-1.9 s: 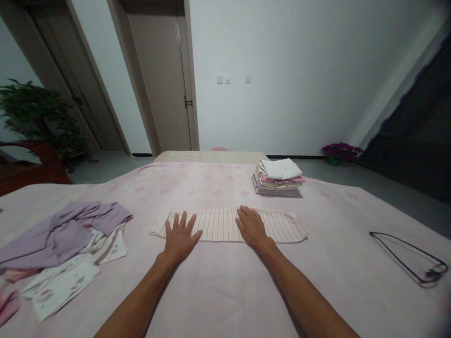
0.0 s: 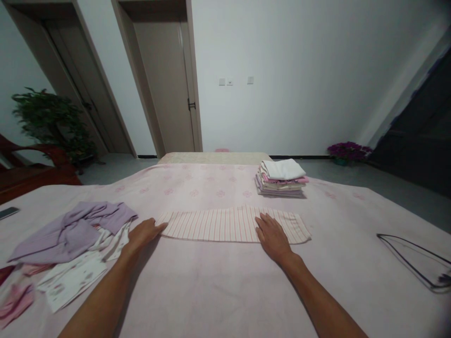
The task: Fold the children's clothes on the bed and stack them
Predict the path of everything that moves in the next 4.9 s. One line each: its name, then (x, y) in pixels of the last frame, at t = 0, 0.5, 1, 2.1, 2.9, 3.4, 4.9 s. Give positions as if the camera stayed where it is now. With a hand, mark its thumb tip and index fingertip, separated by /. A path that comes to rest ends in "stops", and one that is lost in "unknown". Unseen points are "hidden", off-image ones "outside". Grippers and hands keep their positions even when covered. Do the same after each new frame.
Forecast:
pink striped children's pants: (230, 225) (241, 225) (253, 223) (258, 222) (263, 225) stops
left hand: (165, 222)/(155, 228) (192, 212)/(189, 207) (239, 239)/(237, 220) (225, 241)/(231, 226) (229, 241)/(236, 234) (229, 241)/(236, 236) unknown
right hand: (258, 229)/(255, 220) (256, 231)/(249, 224) (248, 223)/(246, 218) (280, 211)/(279, 200) (292, 220)/(290, 210) (296, 225)/(293, 213) (295, 225)/(305, 219)

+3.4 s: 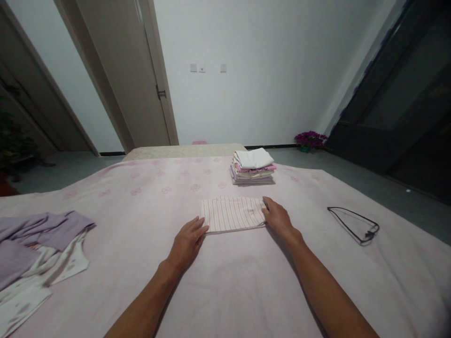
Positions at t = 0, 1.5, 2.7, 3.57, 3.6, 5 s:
pink striped children's pants: (234, 214) (235, 215) (199, 224) stops
right hand: (265, 209)/(263, 198) (265, 209)/(274, 202) (214, 221)/(214, 205) (220, 222)/(222, 206) (220, 221)/(222, 206) (203, 220)/(206, 206)

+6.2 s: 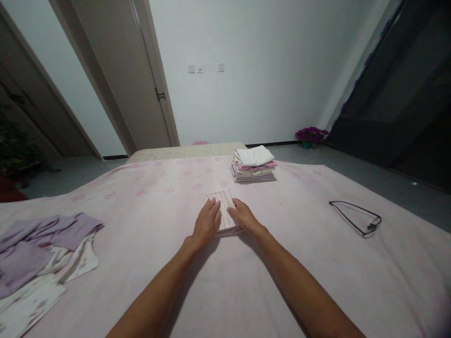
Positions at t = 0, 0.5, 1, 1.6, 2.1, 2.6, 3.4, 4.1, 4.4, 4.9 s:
pink striped children's pants: (224, 211) (226, 211) (230, 209) (231, 214) (228, 215) (227, 211) (211, 177) stops
left hand: (218, 211)/(220, 203) (228, 217)/(228, 206) (233, 220)/(232, 207) (227, 212)/(223, 200) (214, 225)/(214, 211) (216, 227)/(216, 212) (192, 213)/(191, 204) stops

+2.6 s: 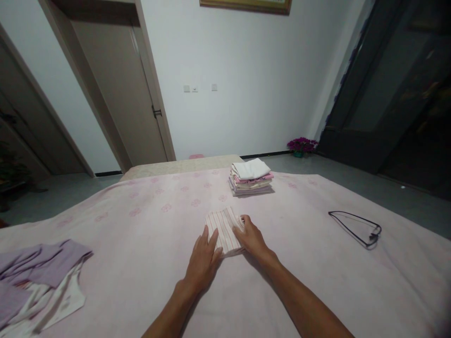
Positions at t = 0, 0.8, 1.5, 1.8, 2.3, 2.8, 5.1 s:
pink striped children's pants: (227, 229) (209, 192) stops
left hand: (217, 248)/(215, 231) (190, 233)/(189, 223) (193, 232)/(190, 223) stops
right hand: (237, 227)/(239, 219) (215, 187)/(217, 181) unknown

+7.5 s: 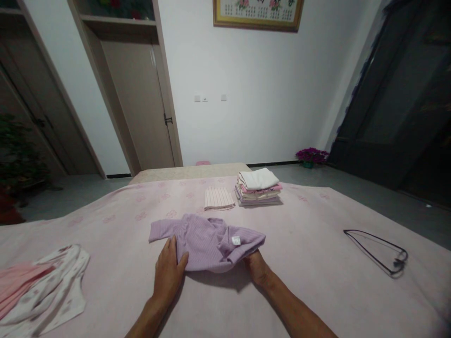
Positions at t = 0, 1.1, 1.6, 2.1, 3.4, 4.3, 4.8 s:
lavender children's pants: (208, 244) (222, 250) (251, 242) (250, 233) (200, 270) (214, 258) (223, 265)
left hand: (184, 251)/(177, 237) (226, 247)/(222, 229) unknown

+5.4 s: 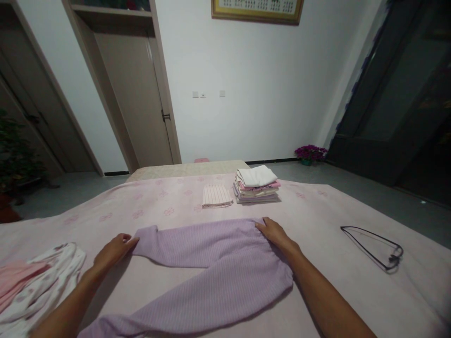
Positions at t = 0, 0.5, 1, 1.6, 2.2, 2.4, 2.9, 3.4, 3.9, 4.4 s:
lavender children's pants: (218, 261) (225, 252) (225, 256) (222, 254) (221, 255) (220, 256) (220, 257) (220, 256) stops
left hand: (138, 237)/(131, 240) (142, 225)/(139, 226) unknown
right hand: (257, 223)/(260, 222) (268, 211)/(269, 211) (277, 228)/(280, 222) (278, 234)/(280, 226) (279, 235)/(280, 229) (281, 236)/(283, 229) (276, 219)/(278, 226) (264, 216)/(268, 217) (269, 213)/(273, 214) (262, 232)/(265, 220)

